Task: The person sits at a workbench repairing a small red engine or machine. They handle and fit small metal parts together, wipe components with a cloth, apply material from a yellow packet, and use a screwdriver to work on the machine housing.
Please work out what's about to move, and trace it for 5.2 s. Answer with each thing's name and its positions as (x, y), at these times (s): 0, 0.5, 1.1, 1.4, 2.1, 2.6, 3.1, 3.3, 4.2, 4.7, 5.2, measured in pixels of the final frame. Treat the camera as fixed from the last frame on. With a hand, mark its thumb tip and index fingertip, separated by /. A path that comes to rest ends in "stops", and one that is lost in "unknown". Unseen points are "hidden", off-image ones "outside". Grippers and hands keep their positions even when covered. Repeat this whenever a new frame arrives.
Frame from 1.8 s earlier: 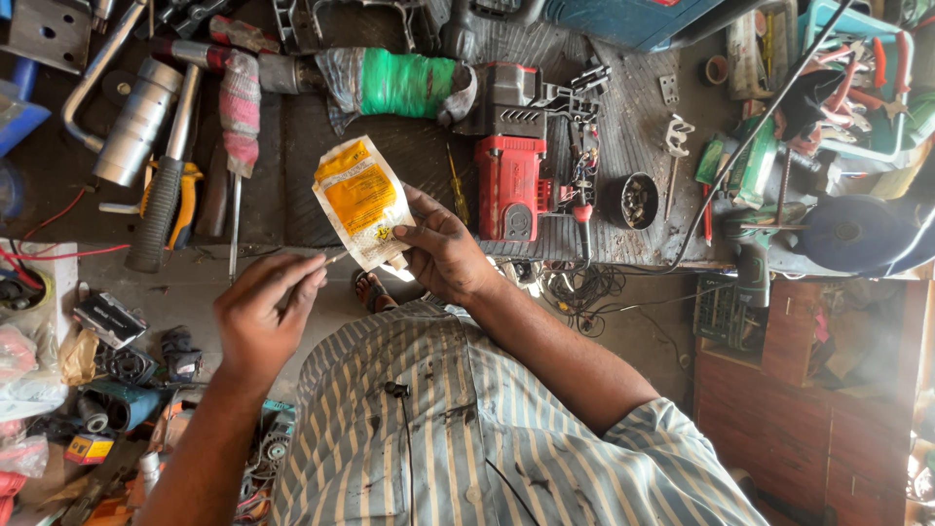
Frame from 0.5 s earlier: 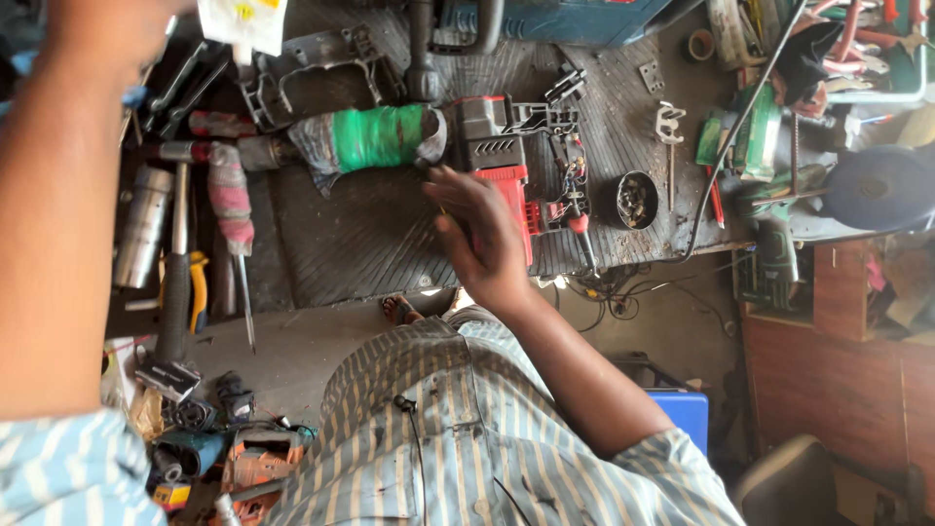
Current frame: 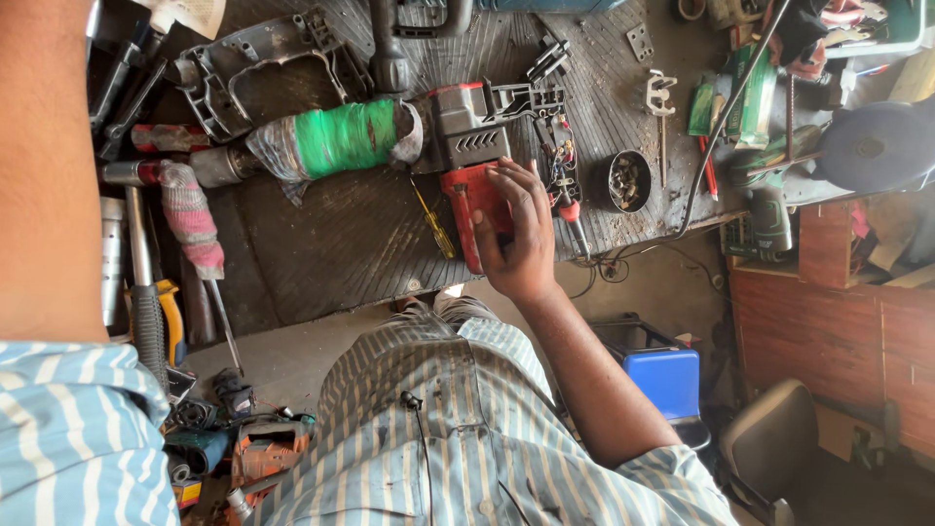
red rotary hammer with green-wrapped barrel: (465, 152) (465, 152) (465, 152) (465, 152) (463, 154) (469, 155) (513, 197) (522, 187) (516, 149) (533, 141) (533, 141)
right hand: (482, 213)/(493, 173) (491, 214)/(495, 184) (570, 236)/(573, 222) (560, 251)/(556, 239) (536, 262)/(518, 236) (490, 290)/(510, 237) (527, 277)/(578, 235) (558, 165)/(600, 182) (677, 210)/(681, 198) (639, 213)/(640, 193) (638, 225)/(644, 208)

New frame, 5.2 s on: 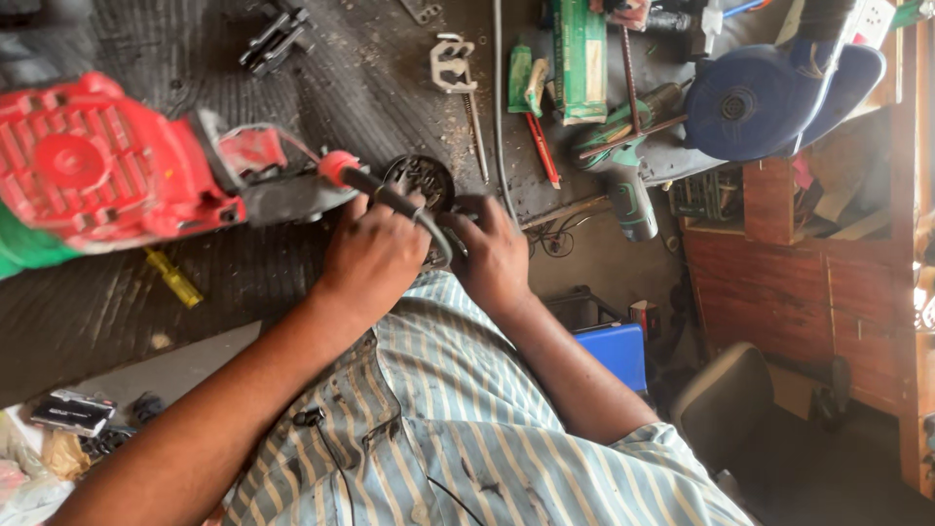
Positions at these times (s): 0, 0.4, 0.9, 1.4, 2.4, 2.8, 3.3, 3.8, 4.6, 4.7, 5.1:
red rotary hammer with green-wrapped barrel: (105, 175) (105, 175) (105, 175) (105, 175) (105, 175) (105, 175) (130, 179) (137, 175) (129, 167) stops
round black cup of small parts: (419, 187) (412, 195) (403, 203) (402, 202) (392, 218) stops
small metal spring part: hidden hidden hidden hidden (149, 263) (125, 246) (121, 241) (116, 252) (126, 246) stops
left hand: (417, 235)/(416, 226) (393, 247)/(400, 225) (383, 259)/(397, 243) (372, 282)/(381, 267) (171, 274)/(124, 269) (161, 251)/(126, 259) (146, 238)/(117, 256) (136, 251)/(110, 268) (140, 246)/(118, 258) (146, 244)/(102, 249) (157, 248)/(115, 260)
right hand: (442, 236)/(442, 215) (434, 246)/(444, 218) (416, 256)/(430, 234) (409, 239)/(397, 198) (387, 223)/(381, 201) (420, 203)/(416, 181) (430, 192)/(418, 168) (420, 193)/(414, 170) stops

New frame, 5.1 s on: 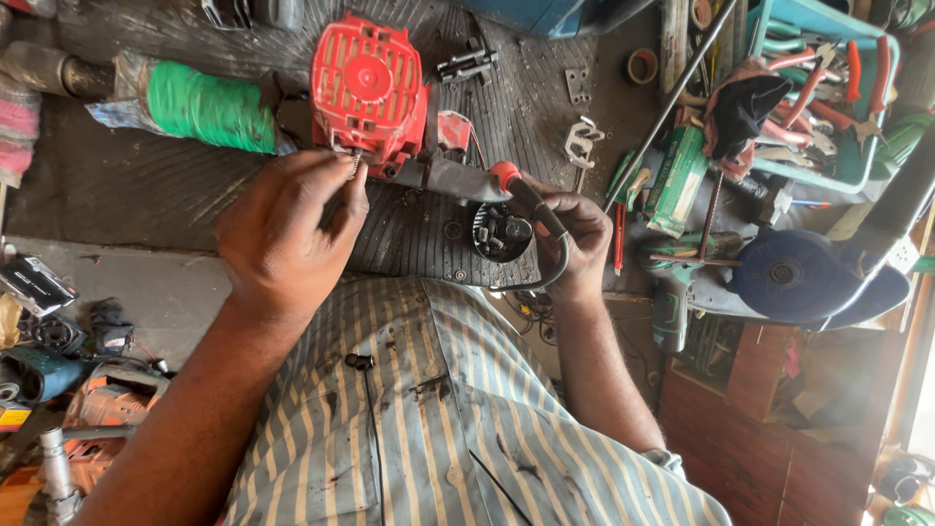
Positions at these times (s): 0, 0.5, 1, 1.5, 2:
left hand: (359, 169)/(340, 163) (357, 169)/(323, 178) (355, 170)/(340, 179) (351, 171)/(344, 165) (351, 170)/(342, 168)

